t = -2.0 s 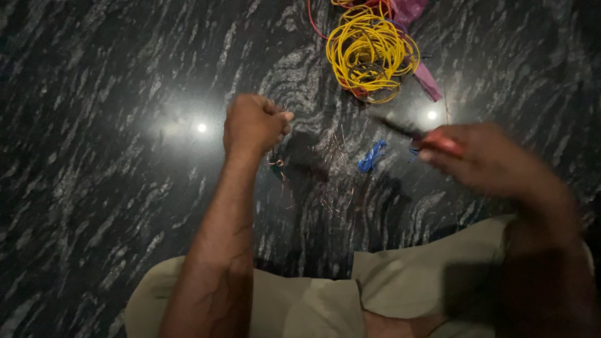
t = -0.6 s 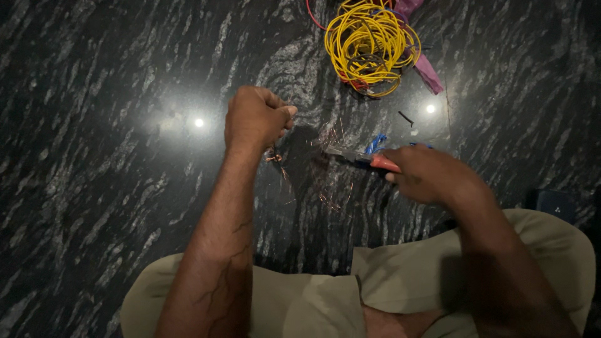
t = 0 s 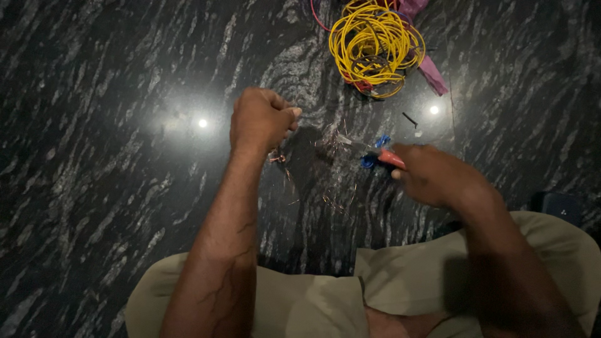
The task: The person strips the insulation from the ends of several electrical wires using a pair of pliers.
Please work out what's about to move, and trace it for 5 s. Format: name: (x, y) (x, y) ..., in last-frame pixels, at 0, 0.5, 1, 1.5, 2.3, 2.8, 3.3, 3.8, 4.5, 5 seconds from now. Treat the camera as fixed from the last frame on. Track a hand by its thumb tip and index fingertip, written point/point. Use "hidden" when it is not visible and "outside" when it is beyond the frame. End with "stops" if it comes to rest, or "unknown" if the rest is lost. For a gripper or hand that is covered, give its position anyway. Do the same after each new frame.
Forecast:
red-handled pliers: (379, 154) (397, 130) (362, 147) (360, 140) (401, 104) (489, 73) (404, 150) (375, 149) (371, 148) (373, 136)
left hand: (297, 112)/(291, 116) (299, 112)/(293, 117) (315, 120)/(308, 119) (319, 118)/(311, 119) (325, 125)/(314, 130) (306, 127)/(296, 131) (293, 113)/(285, 116) (295, 114)/(289, 117) (298, 115)/(291, 119) (312, 120)/(304, 119)
right hand: (396, 177)/(396, 162) (403, 155)/(404, 133) (364, 162)/(363, 170) (363, 160)/(360, 154) (392, 130)/(390, 112) (475, 98)/(471, 90) (408, 168)/(415, 169) (380, 165)/(390, 160) (387, 167)/(382, 154) (380, 160)/(370, 134)

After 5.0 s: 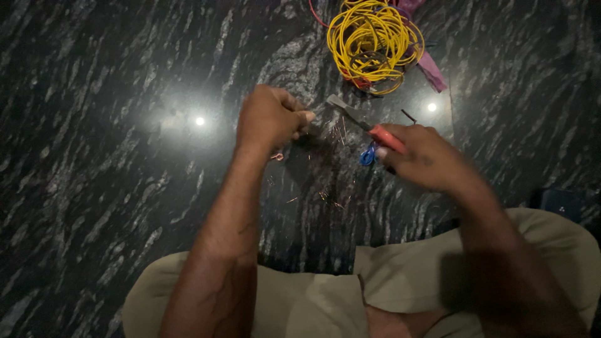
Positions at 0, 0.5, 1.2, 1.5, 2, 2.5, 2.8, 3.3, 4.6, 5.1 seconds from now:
red-handled pliers: (373, 131) (357, 137) (361, 134) (407, 100) (442, 122) (382, 153) (375, 153) (377, 144) (366, 139) (370, 136)
left hand: (311, 116)/(303, 114) (315, 118)/(307, 119) (319, 120)/(310, 121) (320, 124)/(307, 127) (290, 116)/(277, 108) (297, 116)/(286, 117) (298, 117)/(288, 117) (301, 118)/(291, 121) (326, 120)/(315, 122) (329, 121)/(319, 125)
right hand: (380, 156)/(370, 130) (362, 159)/(358, 143) (363, 153)/(369, 150) (403, 129)/(402, 124) (441, 134)/(449, 142) (394, 169)/(402, 159) (387, 167)/(387, 159) (388, 162)/(380, 153) (367, 156)/(379, 152) (373, 151)/(381, 148)

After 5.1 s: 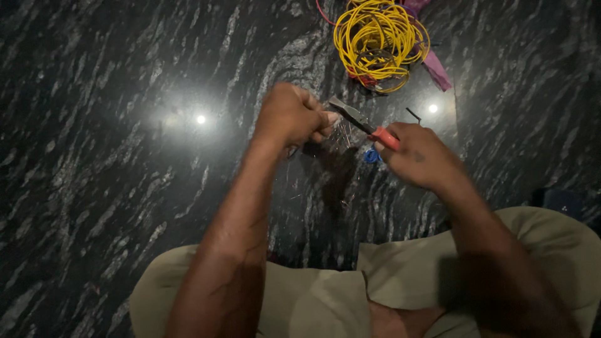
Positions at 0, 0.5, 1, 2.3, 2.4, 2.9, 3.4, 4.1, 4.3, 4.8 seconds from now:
red-handled pliers: (375, 134) (384, 124) (514, 73) (448, 121) (444, 122) (419, 142) (411, 150) (374, 141) (381, 137) (385, 143)
short black insulated wire: hidden hidden hidden (274, 141) (273, 142) hidden hidden hidden hidden (227, 124)
bunch of bare copper strands: hidden (338, 103) (496, 11) (384, 118) (383, 116) (359, 156) (356, 160) (325, 160) (325, 141) (325, 141)
left hand: (334, 119)/(324, 122) (339, 120)/(328, 125) (330, 138)/(319, 143) (290, 90)/(289, 100) (289, 89)/(288, 101) (195, 106)/(183, 99) (215, 90)/(211, 88) (263, 77)/(260, 74) (269, 80)/(264, 79) (287, 93)/(281, 89)
right hand: (377, 149)/(385, 146) (384, 140)/(391, 133) (499, 88)/(496, 84) (434, 142)/(443, 136) (433, 142)/(440, 136) (415, 161)/(427, 159) (406, 169)/(418, 166) (398, 154)/(389, 143) (406, 149)/(390, 133) (404, 157)/(396, 140)

